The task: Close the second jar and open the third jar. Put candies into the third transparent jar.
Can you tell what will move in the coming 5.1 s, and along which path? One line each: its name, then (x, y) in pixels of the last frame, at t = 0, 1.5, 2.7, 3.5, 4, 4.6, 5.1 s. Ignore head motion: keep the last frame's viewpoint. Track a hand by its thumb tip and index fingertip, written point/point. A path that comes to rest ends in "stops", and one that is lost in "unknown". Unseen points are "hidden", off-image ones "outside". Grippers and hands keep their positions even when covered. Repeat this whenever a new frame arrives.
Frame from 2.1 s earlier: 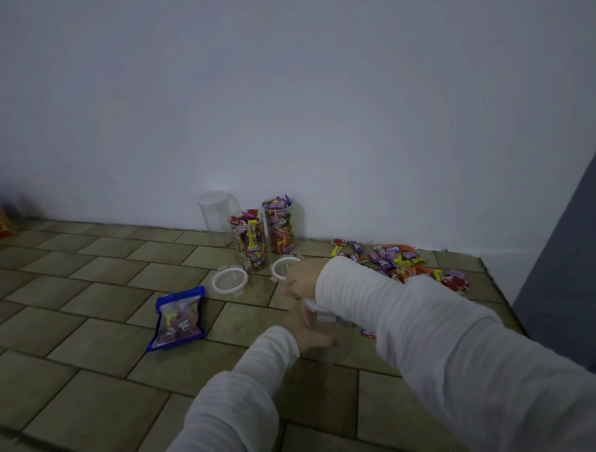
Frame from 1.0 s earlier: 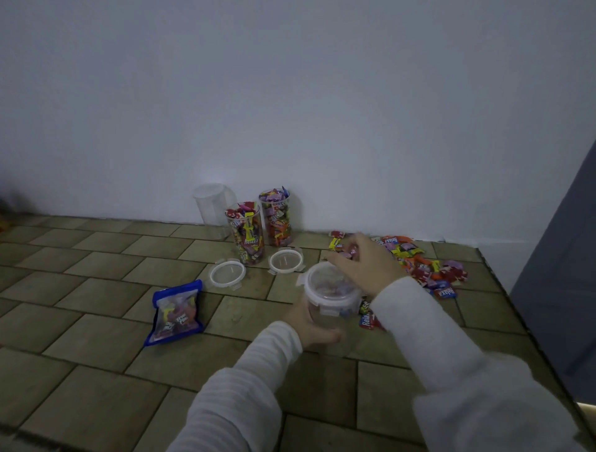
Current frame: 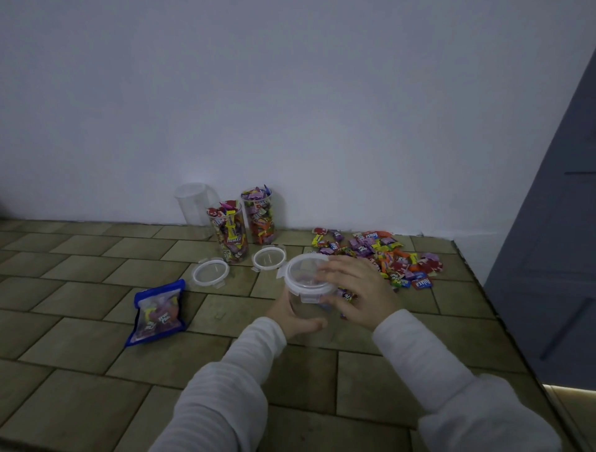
round clear clip lid with white rim: (310, 274) (378, 351) stops
handful of candies with dark red and yellow wrappers: hidden hidden (336, 243) (330, 245) (322, 221) (306, 205) (299, 246)
handful of candies with pink and orange wrappers: hidden hidden (356, 253) (356, 245) (355, 223) (349, 215) (343, 238)
left hand: (325, 326)/(309, 284) (306, 302)/(309, 287) (347, 241)/(344, 238) (332, 246)/(331, 243) (329, 224)/(327, 223) (322, 203)/(314, 209) (315, 240)/(306, 249)
right hand: (320, 294)/(314, 274) (375, 281)/(377, 285) (348, 240)/(355, 237) (349, 228)/(356, 242) (346, 209)/(357, 222) (357, 178)/(341, 198) (362, 205)/(346, 216)

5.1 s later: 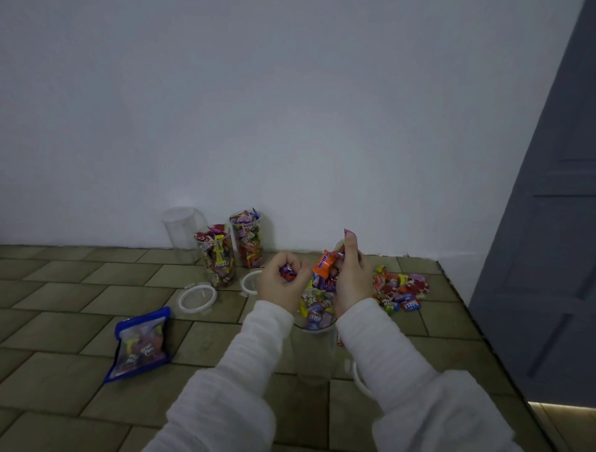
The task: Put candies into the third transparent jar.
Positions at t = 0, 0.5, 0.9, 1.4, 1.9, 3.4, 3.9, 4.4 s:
handful of candies with dark red and yellow wrappers: (289, 272) (293, 281) (312, 361) (312, 361) (312, 361) hidden hidden hidden
handful of candies with pink and orange wrappers: (332, 263) (334, 271) (333, 274) (326, 279) (318, 278) (315, 364) stops
left hand: (304, 266)/(295, 276) (302, 266)/(310, 274) (291, 266)/(304, 272) (278, 274)/(310, 294) (285, 274)/(312, 286) (295, 271)/(307, 284) (326, 290)/(318, 271) (322, 280)/(316, 274)
right hand: (349, 232)/(334, 242) (352, 238)/(337, 253) (349, 237)/(334, 254) (318, 244)/(315, 256) (308, 259)/(305, 272) (334, 254)/(329, 259) (330, 268)/(336, 261) (325, 271)/(329, 265)

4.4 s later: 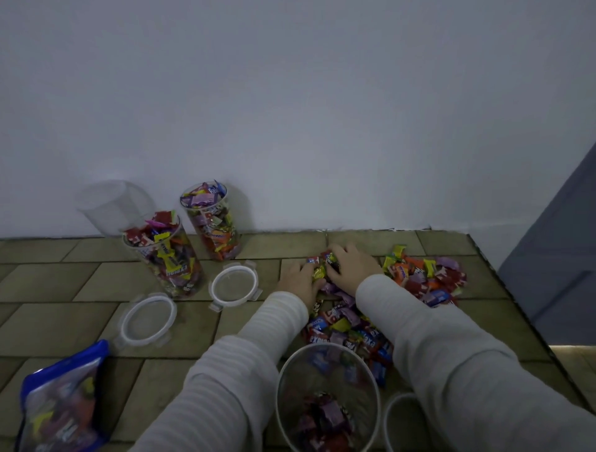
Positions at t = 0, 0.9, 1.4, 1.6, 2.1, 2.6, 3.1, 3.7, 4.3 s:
handful of candies with yellow wrappers: (316, 273) (293, 263) (267, 274) (245, 297) (277, 336) (299, 386) outside hidden hidden
handful of candies with purple and orange wrappers: (332, 262) (347, 263) (373, 290) (362, 302) (352, 325) (354, 327) (358, 349) (363, 398) (344, 401)
left hand: (322, 276)/(313, 265) (303, 258)/(302, 275) (273, 259)/(281, 283) (251, 277)/(264, 294) (278, 312)/(292, 340) (311, 374)/(321, 328) (259, 340)/(340, 359) (262, 339)/(332, 350) (265, 331)/(331, 348)
right hand: (326, 262)/(330, 250) (331, 254)/(337, 253) (373, 241)/(358, 249) (370, 253)/(350, 261) (362, 267)/(344, 270) (363, 271)/(345, 272) (362, 274)/(346, 279) (333, 351)/(337, 338) (328, 377)/(316, 366)

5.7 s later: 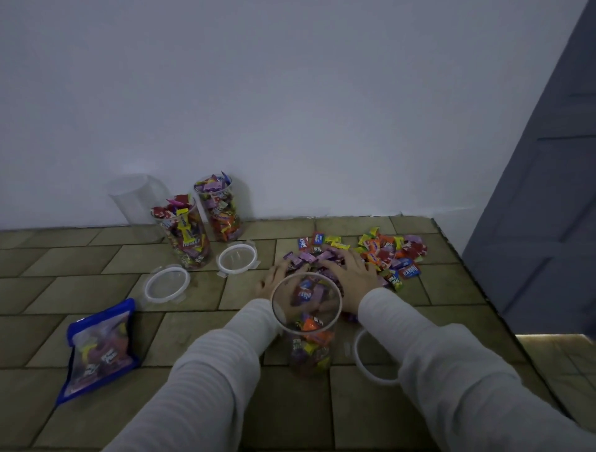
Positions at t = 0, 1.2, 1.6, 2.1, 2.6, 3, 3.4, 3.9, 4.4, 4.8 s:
handful of candies with green and yellow wrappers: (291, 275) (286, 266) (264, 265) (247, 242) (265, 253) (270, 257) (278, 264) (307, 336) stops
handful of candies with purple wrappers: (335, 270) (329, 259) (336, 260) (336, 216) (335, 216) (338, 226) (335, 231) (334, 230) (318, 229) (315, 237)
left hand: (318, 304)/(307, 266) (290, 271)/(295, 263) (276, 262)/(275, 260) (262, 231)/(255, 236) (281, 242)/(273, 247) (285, 246)/(277, 252) (296, 259)/(271, 278) (281, 262)/(282, 268) (272, 265)/(323, 294) (272, 263)/(321, 286)
right hand: (318, 304)/(320, 258) (320, 262)/(315, 248) (328, 250)/(328, 250) (321, 215)/(328, 209) (320, 211)/(323, 197) (325, 223)/(329, 210) (322, 225)/(327, 212) (321, 226)/(325, 213) (300, 225)/(303, 214) (297, 242)/(321, 242)

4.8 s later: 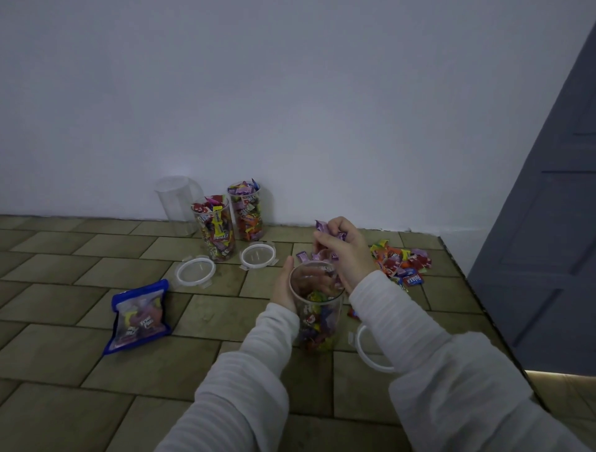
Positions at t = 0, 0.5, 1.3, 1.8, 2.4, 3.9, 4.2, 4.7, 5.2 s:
handful of candies with purple wrappers: (330, 237) (333, 244) (322, 311) (322, 311) (322, 311) (322, 311) (322, 311) hidden hidden
small handful of mixed wrapped candies: hidden hidden hidden hidden (322, 267) (272, 217) (285, 225) (294, 252) (306, 274)
handful of candies with red and orange wrappers: hidden hidden hidden hidden (346, 272) (363, 232) (360, 228) (350, 246) (349, 245)
left hand: (292, 254)/(332, 275) (293, 256)/(331, 279) (295, 261)/(329, 276) (313, 290)/(302, 263) (327, 268)/(325, 263) (279, 202)/(285, 213) (293, 211)/(302, 219) (298, 232)/(308, 242) (286, 244)/(314, 256)
right hand: (315, 236)/(335, 236) (319, 247)/(324, 238) (327, 243)/(324, 240) (332, 283)/(341, 259) (339, 266)/(344, 259) (373, 198)/(364, 207) (373, 184)/(364, 195) (370, 212)/(361, 222) (368, 212)/(359, 222)

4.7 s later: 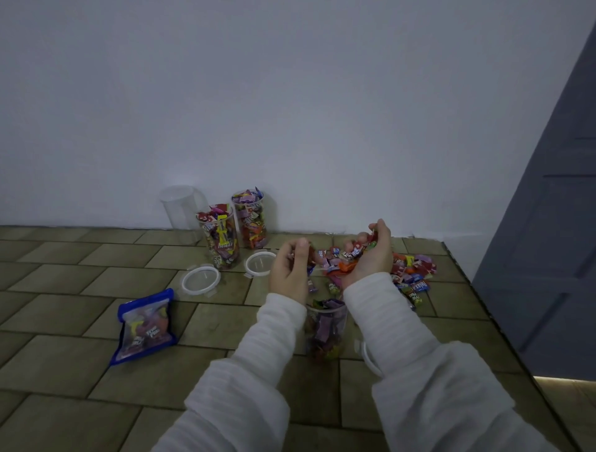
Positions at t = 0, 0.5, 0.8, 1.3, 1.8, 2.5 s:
small handful of mixed wrapped candies: (300, 260) (312, 282) (314, 286) (321, 316) hidden hidden
handful of candies with red and orange wrappers: (355, 253) (354, 253) (348, 253) (336, 267) (336, 266) (324, 300)
left hand: (303, 240)/(313, 250) (291, 252)/(319, 264) (288, 259)/(333, 276) (290, 262)/(334, 282) stops
right hand: (374, 219)/(366, 230) (373, 220)/(363, 230) (362, 213)/(354, 225) (328, 223)/(322, 233) (326, 235)/(313, 240) (329, 256)/(328, 254)

